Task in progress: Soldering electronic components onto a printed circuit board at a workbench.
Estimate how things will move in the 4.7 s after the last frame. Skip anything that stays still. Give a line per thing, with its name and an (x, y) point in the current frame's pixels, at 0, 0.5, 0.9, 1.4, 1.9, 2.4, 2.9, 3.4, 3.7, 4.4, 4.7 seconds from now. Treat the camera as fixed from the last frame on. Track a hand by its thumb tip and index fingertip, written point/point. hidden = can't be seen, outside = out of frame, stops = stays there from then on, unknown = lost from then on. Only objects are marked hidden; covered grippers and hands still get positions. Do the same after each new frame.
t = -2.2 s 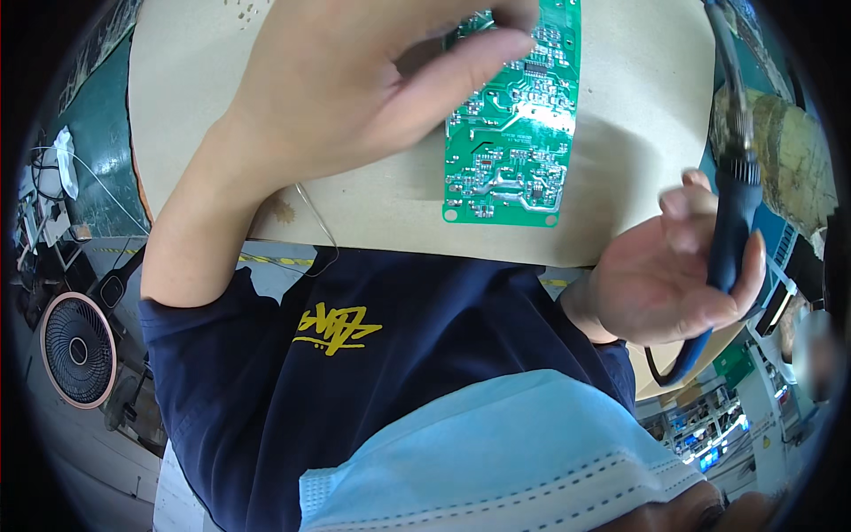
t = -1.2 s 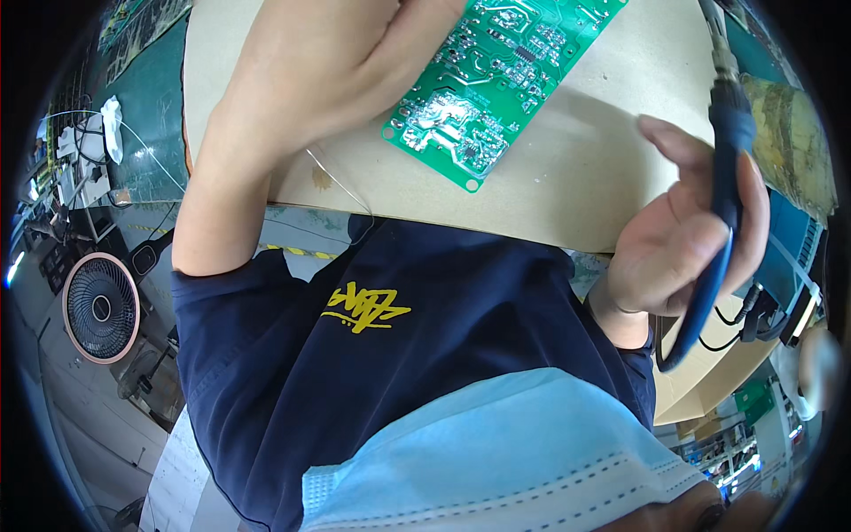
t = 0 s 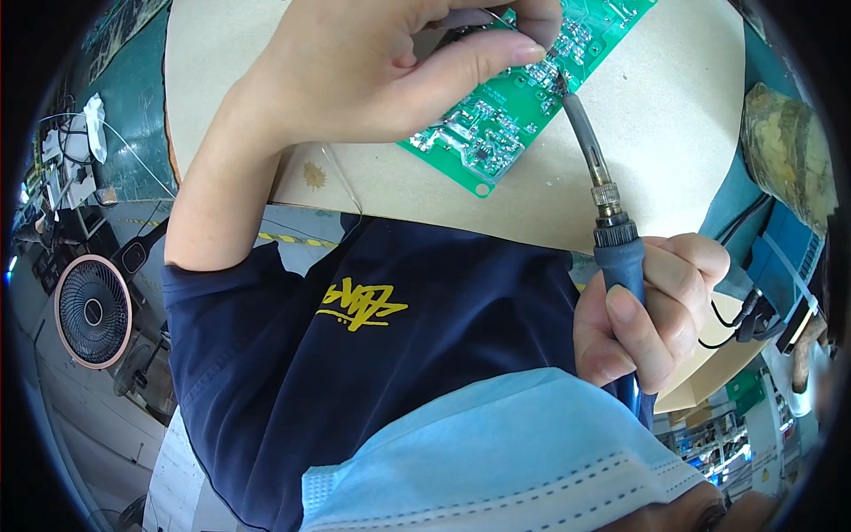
blue-handled soldering iron: (618, 249) (660, 258) (637, 253) (662, 258) (660, 253) (676, 264) (744, 168) (782, 184) (798, 215) (787, 202) (782, 192)
green circuit board: (529, 74) (529, 74) (529, 74) (539, 72) (563, 79) (564, 77) (555, 71) (557, 65) (549, 45) hidden hidden
thin silver solder wire: (338, 166) (339, 164) (336, 164) (314, 178) (326, 184) (326, 185) (321, 172) (379, 233) (339, 217) (265, 31) (258, 35)
left hand: (502, 51)/(512, 39) (528, 24)/(544, 18) (466, 1)/outside (446, 166)/(431, 74) (485, 169)/(459, 87) (476, 161)/(450, 86) (491, 53)/(447, 27) (559, 119)/(454, 6) (482, 74)/(460, 22) unknown
right hand: (591, 349)/(613, 300) (647, 362)/(660, 319) (629, 346)/(645, 308) (649, 389)/(667, 315) (653, 377)/(669, 307) (664, 387)/(685, 322) (726, 327)/(762, 194) (727, 289)/(777, 178) (742, 308)/(793, 232) (735, 301)/(778, 215) (733, 298)/(777, 208)

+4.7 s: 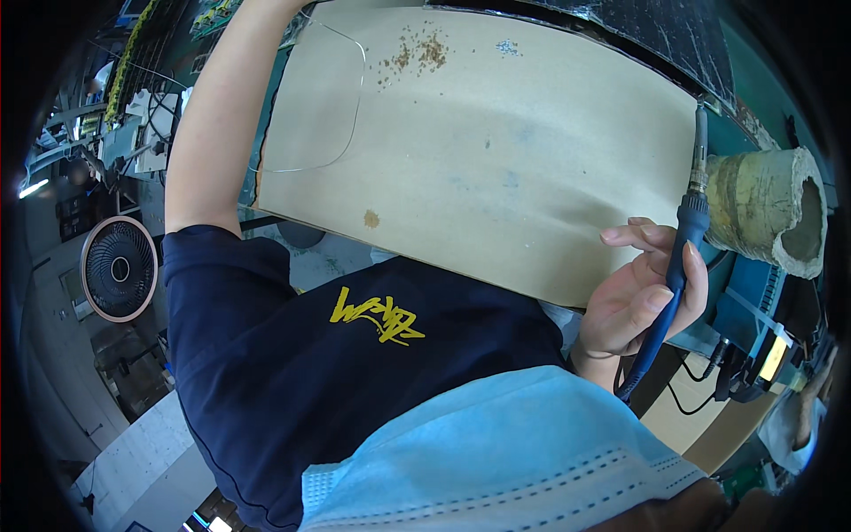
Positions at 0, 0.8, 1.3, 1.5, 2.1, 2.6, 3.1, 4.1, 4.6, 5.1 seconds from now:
blue-handled soldering iron: (693, 219) (679, 203) (683, 197) (684, 198) (673, 203) (764, 339) (707, 255) (618, 177) (634, 177) (698, 161)
green circuit board: hidden hidden (241, 10) (236, 12) (208, 33) (406, 124) (529, 191) (527, 180) (533, 174) (525, 198)
thin silver solder wire: (359, 106) (310, 62) (317, 59) (314, 64) (327, 100) (301, 130) (245, 207) (238, 196) (225, 197) (378, 174)
left hand: outside outside outside outside/(219, 1) (184, 1)/(188, 20) (326, 137)/(369, 141) (511, 197)/(508, 247) (536, 276)/(568, 149) (552, 270)/(559, 199) (480, 61)/(472, 61)
right hand: (663, 302)/(694, 234) (662, 288)/(683, 229) (671, 289)/(688, 226) (674, 287)/(691, 224) (659, 285)/(678, 221) (696, 379)/(749, 352) (634, 292)/(670, 255) (520, 250)/(593, 220) (554, 238)/(627, 229) (732, 244)/(725, 159)

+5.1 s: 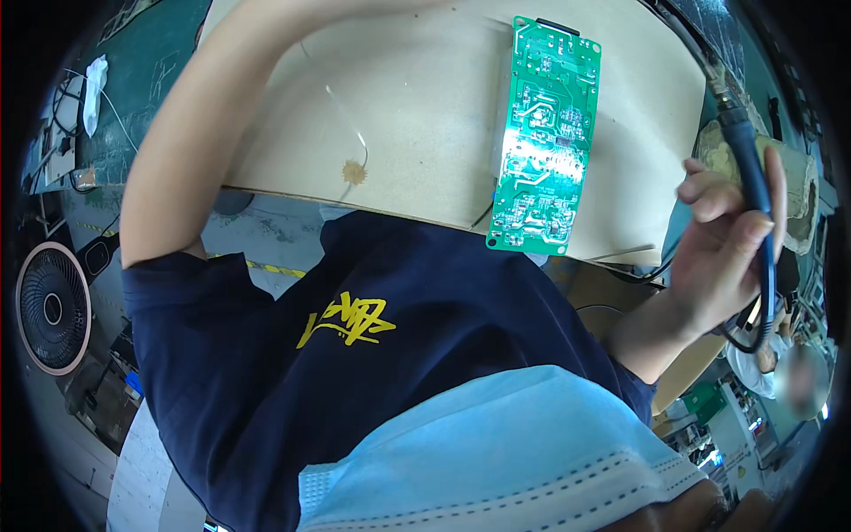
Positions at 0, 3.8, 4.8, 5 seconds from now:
blue-handled soldering iron: (738, 136) (621, 41) (619, 234) (600, 235)
thin silver solder wire: (342, 109) hidden (334, 143) (336, 147)
right hand: (773, 227)/(754, 137) (675, 92)/(649, 43) (653, 329)/(642, 270) (632, 329)/(618, 271)

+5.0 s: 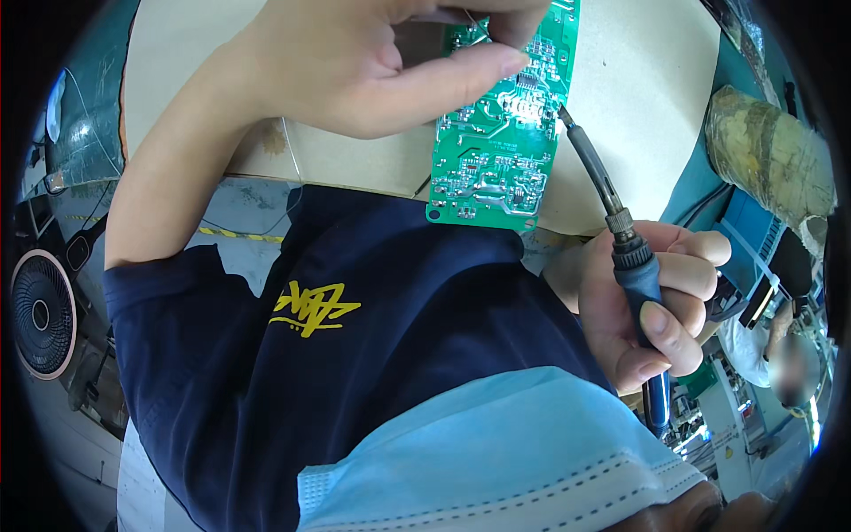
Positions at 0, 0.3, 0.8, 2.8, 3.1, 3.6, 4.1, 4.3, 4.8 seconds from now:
left hand: (488, 51)/(468, 51) (498, 58)/(475, 60) (505, 61)/(488, 61) (498, 65)/(485, 66) (499, 70)/(489, 67) (497, 69)/(494, 64) (494, 71)/(490, 66) (507, 72)/(509, 61) (501, 73)/(500, 66)
right hand: (654, 382)/(652, 318) (649, 377)/(644, 313) (635, 387)/(644, 308) unknown

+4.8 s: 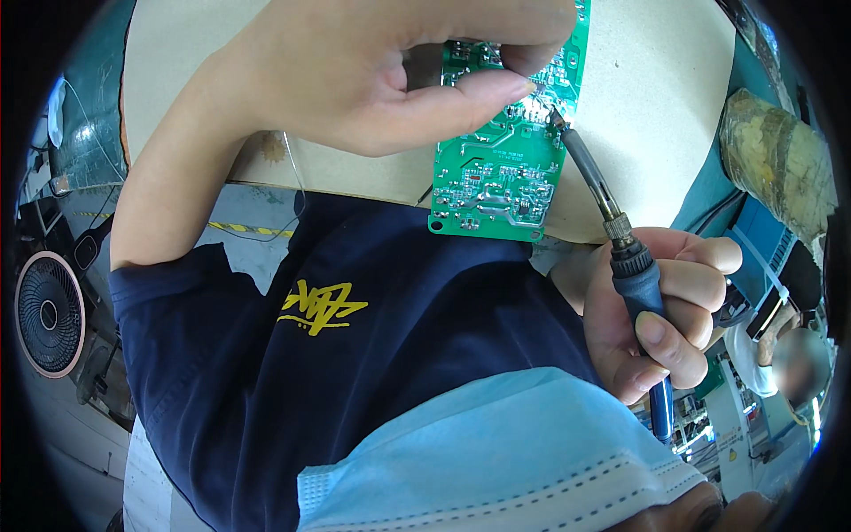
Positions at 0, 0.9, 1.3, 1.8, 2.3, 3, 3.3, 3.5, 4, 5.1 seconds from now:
blue-handled soldering iron: (634, 273) (634, 272) (634, 273) (638, 276) (638, 276) (638, 274) (628, 275) (626, 273) (641, 277) (709, 266)
left hand: (513, 75)/(512, 68) (514, 77)/(514, 69) (511, 76)/(513, 63) (513, 77)/(512, 69) (511, 74)/(500, 72) (491, 79)/(489, 71) (504, 76)/(505, 68) (509, 83)/(511, 76) (501, 68)/(493, 68) (493, 21)/(493, 12)
right hand: (647, 386)/(646, 326) (644, 383)/(643, 324) (641, 405)/(647, 330) (645, 397)/(649, 333) (645, 389)/(646, 331) (645, 402)/(646, 334) (622, 411)/(631, 336) (615, 412)/(626, 335) (642, 388)/(642, 334) (699, 377)/(724, 330)

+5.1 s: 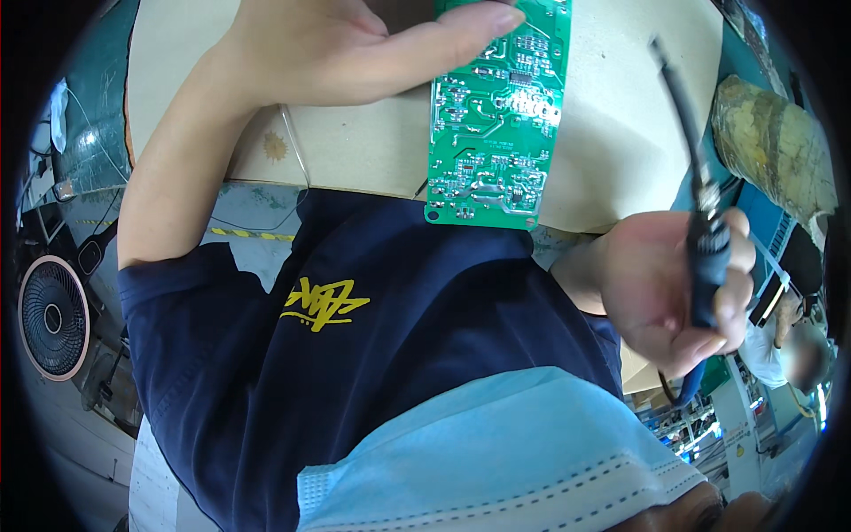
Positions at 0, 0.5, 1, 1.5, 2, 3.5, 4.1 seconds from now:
blue-handled soldering iron: (707, 246) (784, 264) (766, 316) (660, 110) (765, 176) (755, 149) (720, 127)
green circuit board: (499, 96) (499, 96) (499, 96) (513, 75) (491, 71) (482, 28) hidden
thin silver solder wire: (295, 144) (290, 143) (272, 212) (301, 221) (91, 207) (43, 222) outside
left hand: (479, 14)/(479, 6) outside (430, 13)/(404, 18) (502, 96)/(439, 16) (472, 126)/(412, 18) (429, 106)/(370, 8) unknown
right hand: (704, 360)/(726, 310) (763, 298)/(790, 272) (732, 323)/(761, 315) (544, 163)/(575, 145) (671, 173)/(740, 179) (669, 147)/(734, 151) (629, 169)/(693, 163)

